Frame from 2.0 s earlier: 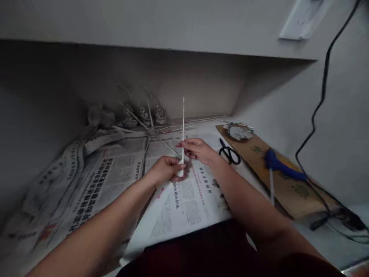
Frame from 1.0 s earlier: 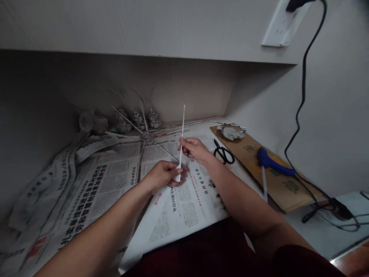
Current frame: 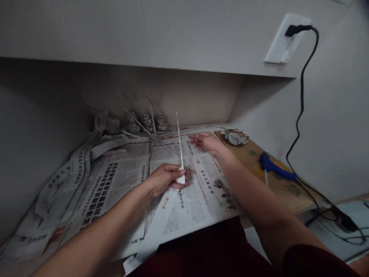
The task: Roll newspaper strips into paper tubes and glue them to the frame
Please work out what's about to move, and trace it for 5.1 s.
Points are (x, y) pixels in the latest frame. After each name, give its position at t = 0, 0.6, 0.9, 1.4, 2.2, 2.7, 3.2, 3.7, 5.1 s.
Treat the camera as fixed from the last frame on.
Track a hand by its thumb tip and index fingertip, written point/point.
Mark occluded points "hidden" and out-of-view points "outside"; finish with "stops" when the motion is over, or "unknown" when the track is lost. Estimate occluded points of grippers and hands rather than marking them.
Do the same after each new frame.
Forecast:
rolled newspaper strip tube: (180, 151) (185, 151) (184, 150) (184, 149) (183, 148) (183, 147) (184, 146) (184, 145) (180, 140)
left hand: (188, 171)/(190, 173) (190, 177)/(189, 180) stops
right hand: (196, 134)/(194, 139) (183, 145)/(180, 150) (183, 144)/(182, 150) (184, 141)/(182, 147) (182, 144)/(180, 148) (182, 146)/(178, 150) (181, 147)/(181, 152) (180, 148)/(181, 152) (180, 153)/(176, 155)

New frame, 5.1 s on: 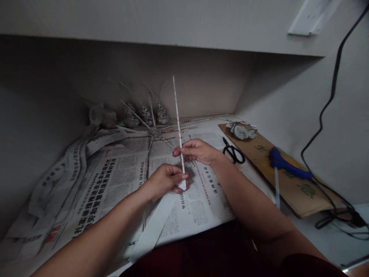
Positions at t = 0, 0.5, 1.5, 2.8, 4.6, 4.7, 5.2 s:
rolled newspaper strip tube: (180, 135) (180, 135) (183, 137) (185, 134) (163, 121) (164, 122) (175, 129)
left hand: (191, 175)/(190, 181) (190, 175)/(190, 180) (190, 174)/(190, 181) (190, 174)/(189, 179) (183, 164)/(181, 167) (183, 165)/(182, 168) (186, 168)/(183, 170)
right hand: (179, 151)/(176, 152) (179, 149)/(176, 152) (181, 149)/(177, 151) (184, 146)/(178, 149) (243, 132)/(243, 136) (244, 133)/(244, 135) (218, 127)/(218, 129)

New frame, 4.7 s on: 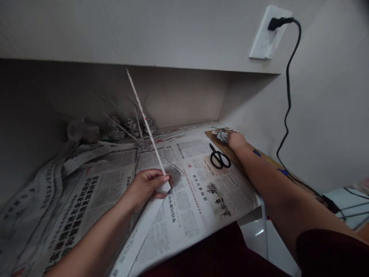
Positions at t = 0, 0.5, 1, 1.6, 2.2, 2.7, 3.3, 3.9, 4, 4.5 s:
rolled newspaper strip tube: (149, 134) (161, 141) (164, 140) (166, 136) (166, 134) (167, 134) (170, 138) (170, 138) (171, 140) (172, 135)
left hand: (171, 176)/(170, 179) (174, 179)/(171, 181) (173, 178)/(171, 181) (174, 183)/(173, 186) (173, 182)/(173, 186) (175, 184)/(174, 190) (175, 184)/(175, 189) (175, 186)/(174, 192) stops
right hand: (228, 138)/(229, 141) (204, 135)/(204, 137) (169, 157)/(160, 161) (164, 161)/(165, 164) (163, 161)/(164, 163) (163, 162)/(163, 163) (165, 160)/(163, 161) (167, 157)/(164, 160) stops

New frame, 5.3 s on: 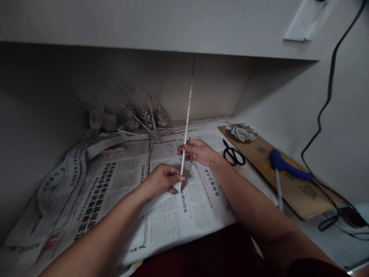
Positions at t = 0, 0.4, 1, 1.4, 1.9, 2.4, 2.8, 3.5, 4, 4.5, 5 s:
rolled newspaper strip tube: (187, 125) (188, 125) (187, 125) (187, 122) (188, 121) (191, 120) (193, 121) (195, 121) (195, 119) (205, 114) (225, 121)
left hand: (187, 178)/(186, 183) (187, 178)/(186, 183) (187, 179)/(186, 184) (188, 180)/(186, 184) (187, 182)/(186, 185) (186, 183)/(186, 183) (186, 182)/(186, 181) (185, 181)/(186, 177) (181, 177)/(183, 173) unknown
right hand: (183, 147)/(181, 149) (183, 147)/(179, 149) (182, 148)/(178, 151) (182, 148)/(178, 150) (182, 148)/(180, 150) (183, 145)/(181, 148) (184, 143)/(181, 147) (184, 145)/(182, 147) (185, 144)/(183, 146) (186, 139)/(187, 142) (183, 140)/(185, 142)

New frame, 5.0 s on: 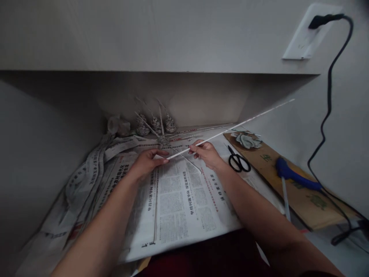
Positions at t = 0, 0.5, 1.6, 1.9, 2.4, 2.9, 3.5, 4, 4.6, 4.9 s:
rolled newspaper strip tube: (229, 129) (246, 151) (241, 196) (247, 227) (227, 244) (220, 241) (222, 239) (222, 238) (218, 243) (221, 244)
left hand: (171, 161)/(168, 155) (159, 151)/(156, 148) (167, 150)/(167, 150) (169, 152)/(169, 153) (172, 153)/(172, 154) (171, 153)/(172, 155) (173, 155)/(174, 156) (173, 157)/(174, 158) stops
right hand: (190, 146)/(192, 148) (184, 151)/(187, 153) (196, 168)/(196, 174) (176, 223)/(173, 208) (200, 203)/(191, 207) (194, 197)/(187, 204) (185, 192)/(188, 196) (183, 188)/(188, 191) (182, 181)/(184, 190) (179, 182)/(183, 188)

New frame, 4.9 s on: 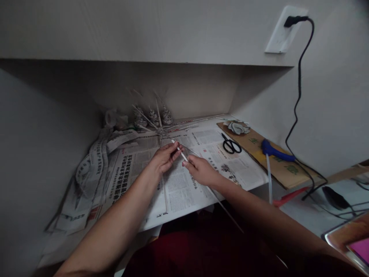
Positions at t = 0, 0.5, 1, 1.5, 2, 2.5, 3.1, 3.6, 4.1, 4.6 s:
left hand: (177, 144)/(178, 144) (178, 145)/(179, 144) (178, 145)/(179, 144) (178, 145)/(180, 143) (178, 145)/(181, 143) (176, 143)/(180, 143) (176, 143)/(178, 143) (169, 138)/(172, 138) stops
right hand: (184, 162)/(187, 168) (184, 159)/(186, 165) (183, 159)/(186, 165) (186, 156)/(185, 166) (186, 154)/(185, 163) (183, 158)/(185, 162) (186, 155)/(183, 167) (193, 171)/(196, 178) (199, 175)/(201, 183) (194, 171)/(193, 181)

